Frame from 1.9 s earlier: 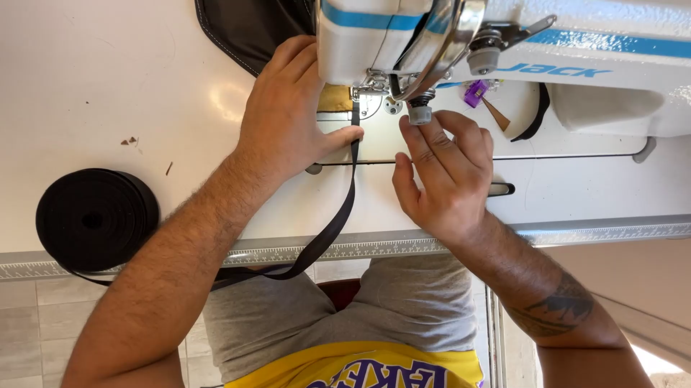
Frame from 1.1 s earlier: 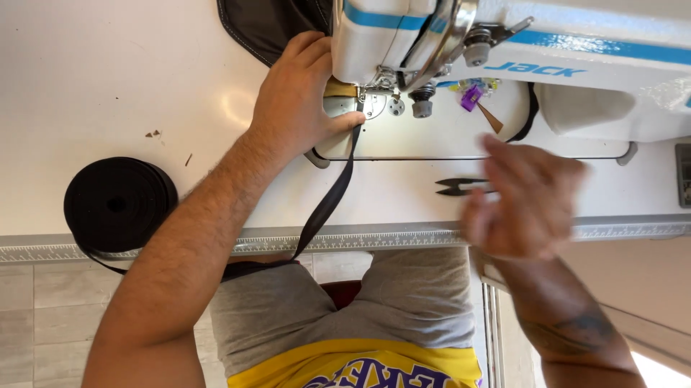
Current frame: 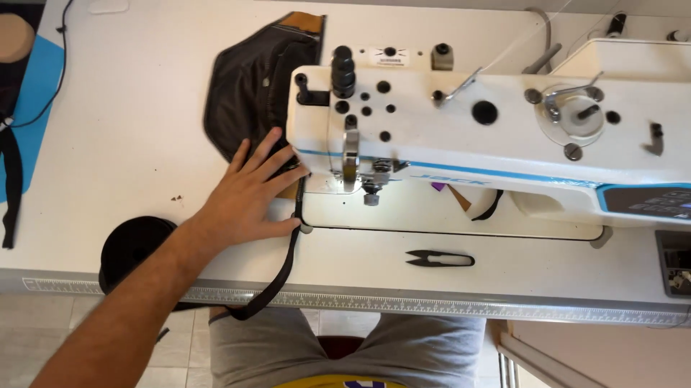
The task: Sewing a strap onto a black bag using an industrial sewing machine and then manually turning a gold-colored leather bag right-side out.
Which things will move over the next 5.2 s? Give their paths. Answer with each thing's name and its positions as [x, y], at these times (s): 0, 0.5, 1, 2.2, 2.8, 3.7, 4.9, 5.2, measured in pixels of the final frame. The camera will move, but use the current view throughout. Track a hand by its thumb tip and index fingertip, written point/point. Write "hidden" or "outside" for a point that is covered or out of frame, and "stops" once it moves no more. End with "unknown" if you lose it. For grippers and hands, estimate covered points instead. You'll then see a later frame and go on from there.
black and gold leather bag: [262, 99] [223, 113] [233, 123] [239, 119] [236, 134] [244, 195] [248, 194] [233, 202]
black thread snips: [441, 259] [441, 259] [425, 264] [344, 239] [320, 244] [250, 333] [236, 332] [337, 285]
left hand: [299, 221]/[308, 170] [263, 238]/[274, 195] [286, 210]/[286, 208] [294, 204]/[287, 210] [297, 195]/[283, 196] [238, 329]/[236, 336] [229, 337]/[229, 337] [144, 312]/[67, 275]

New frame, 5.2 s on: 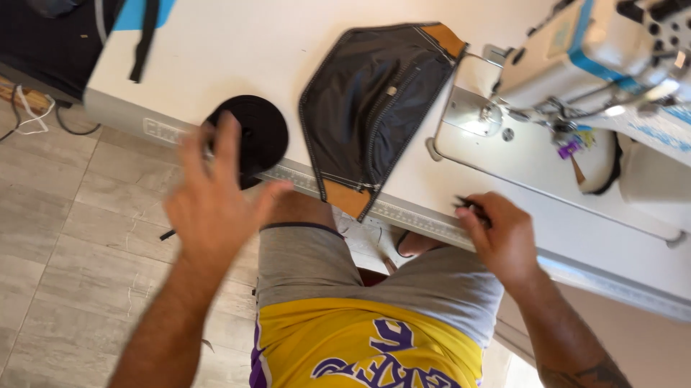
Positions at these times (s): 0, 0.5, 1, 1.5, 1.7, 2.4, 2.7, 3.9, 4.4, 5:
black and gold leather bag: [373, 108] [373, 108] [375, 114] [343, 200] [348, 206] [363, 205] [365, 205] [362, 200] [357, 200] [355, 199]
roll of black strap tape: [250, 133] outside outside stops
black thread snips: [473, 209] [550, 190] [548, 187] [540, 191] [540, 193] [467, 174] [459, 166] [445, 152] [428, 142] [427, 137]
left hand: [297, 182]/[233, 123] [316, 26]/outside [448, 43]/[420, 4] [413, 179]/[412, 142] [422, 182]/[428, 157] [462, 151]/[451, 154] [464, 149]/[453, 153] [411, 91]/[432, 41] [395, 152]/[394, 137] [397, 150]/[396, 135]
right hand: [458, 210]/[465, 201] [539, 186]/[554, 183] [539, 185]/[552, 186] [527, 191]/[547, 188] [529, 191]/[547, 189] [455, 170]/[458, 175] [449, 163]/[450, 173] [432, 149]/[443, 149] [415, 145]/[429, 135] [414, 135]/[430, 131]

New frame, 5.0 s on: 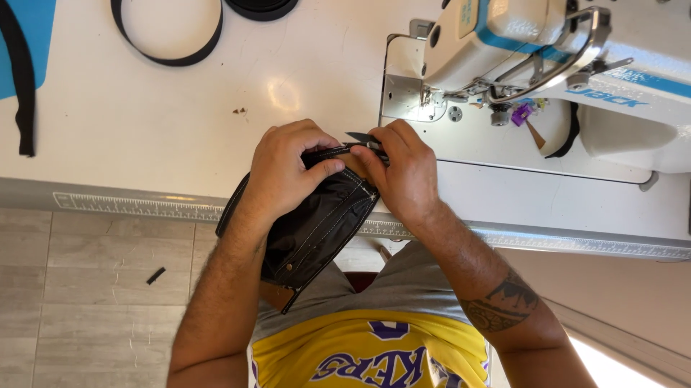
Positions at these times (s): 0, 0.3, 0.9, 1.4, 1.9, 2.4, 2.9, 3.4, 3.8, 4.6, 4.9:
black thread snips: [369, 143] [420, 119] [388, 147] [371, 150] [415, 149] [399, 151] [397, 150] [384, 151] [406, 151] [384, 151] [380, 152]
left hand: [341, 164]/[336, 148] [346, 160]/[344, 150] [352, 138]/[343, 142] [353, 137]/[340, 142] [346, 151]/[340, 150] [351, 135]/[339, 137] [361, 153]/[352, 151] [342, 120]/[336, 128] [361, 144]/[353, 144] [362, 135]/[352, 140] [364, 135]/[353, 141]
right hand: [354, 145]/[372, 135] [401, 120]/[419, 118] [371, 153]/[387, 144] [356, 152]/[371, 144] [400, 146]/[408, 146] [387, 151]/[403, 145] [385, 150]/[402, 144] [373, 155]/[391, 146] [388, 152]/[406, 146] [370, 150]/[387, 143] [364, 149]/[379, 144]

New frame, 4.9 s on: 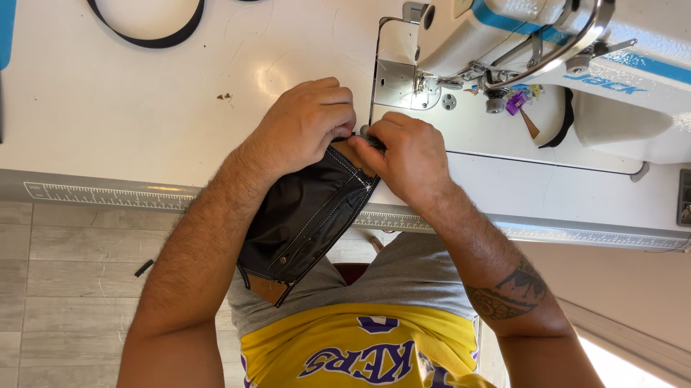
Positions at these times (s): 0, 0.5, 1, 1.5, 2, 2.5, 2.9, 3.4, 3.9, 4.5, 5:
black and gold leather bag: [302, 218] [302, 209] [295, 226] [298, 225] [293, 220] [286, 227] [287, 238] [286, 230] [291, 227] [292, 224] [301, 230]
black thread snips: [373, 141] [486, 140] [493, 125] stops
left hand: [355, 123]/[344, 129] [322, 65]/[281, 88] [289, 85]/[266, 108] [295, 242]/[268, 226] [291, 225]/[290, 213] [293, 267]/[277, 253] [282, 267]/[283, 255] [287, 267]/[279, 248] [263, 221]/[233, 189] [263, 216]/[239, 177] [264, 217]/[242, 178]
right hand: [355, 138]/[371, 133] [490, 140]/[497, 130] [348, 222]/[354, 197] [349, 222]/[353, 194] [322, 260]/[310, 248] [310, 288]/[301, 279] [302, 309]/[287, 298] [300, 292]/[294, 280] [300, 285]/[302, 273] [316, 264]/[312, 277] [354, 289]/[350, 308]

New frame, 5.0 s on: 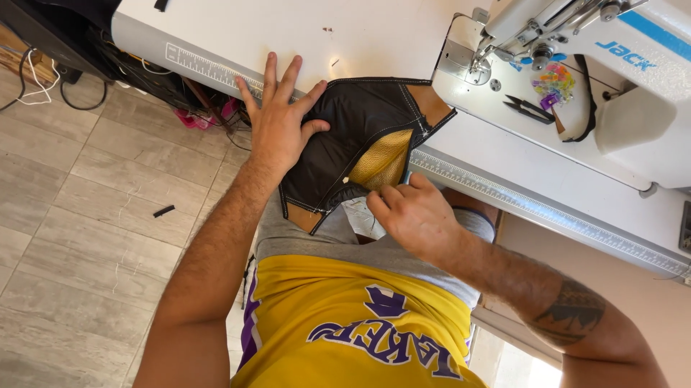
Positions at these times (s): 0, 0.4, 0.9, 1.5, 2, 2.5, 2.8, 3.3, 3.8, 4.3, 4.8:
black and gold leather bag: [356, 145] [353, 144] [358, 149] [357, 145] [363, 146] [363, 145] [397, 151] [407, 147] [402, 167] [398, 183] [396, 210]
left hand: [330, 126]/[327, 85] [330, 126]/[326, 83] [331, 125]/[328, 83] [331, 124]/[328, 84] [337, 122]/[329, 81] [334, 146]/[348, 98] [354, 163]/[366, 113] [377, 151]/[394, 115] [384, 181]/[398, 153] [400, 186]/[414, 175] [406, 207]/[403, 204]
right hand: [390, 198]/[385, 208] [359, 203]/[338, 189] [380, 219]/[367, 217] [355, 225]/[342, 219] [366, 230]/[360, 223] [390, 219]/[389, 216] [426, 195]/[438, 188] [443, 159]/[454, 164] [440, 163]/[457, 126] [426, 158]/[432, 130] [418, 191]/[410, 172]

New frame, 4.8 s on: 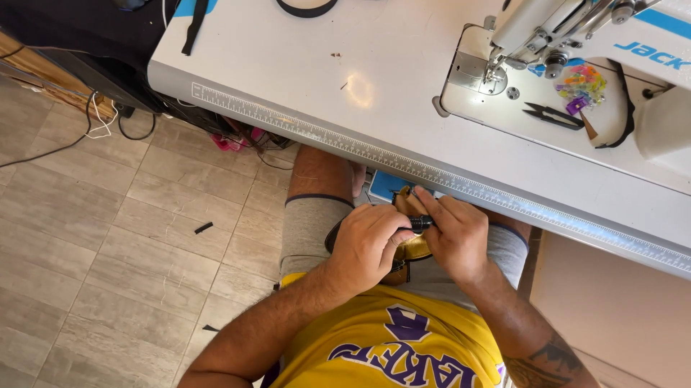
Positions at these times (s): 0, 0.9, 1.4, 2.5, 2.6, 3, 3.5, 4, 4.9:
black and gold leather bag: [405, 232] [414, 253] [418, 244] [397, 229] [401, 229] [395, 252] [397, 269] [407, 266] [419, 259]
left hand: [412, 230]/[410, 227] [412, 237]/[403, 238] [413, 238]/[404, 222] [389, 242]/[390, 211] [403, 249]/[398, 214] [386, 254]/[391, 253] [400, 241]/[401, 247] [398, 246]/[397, 255] [416, 259]/[422, 241]
right hand: [430, 211]/[420, 192] [425, 262]/[410, 224] [431, 254]/[430, 236] [441, 218]/[432, 194] [437, 220]/[426, 195] [429, 244]/[412, 214] [401, 302]/[401, 279] [436, 269]/[430, 243] [427, 272]/[441, 249]

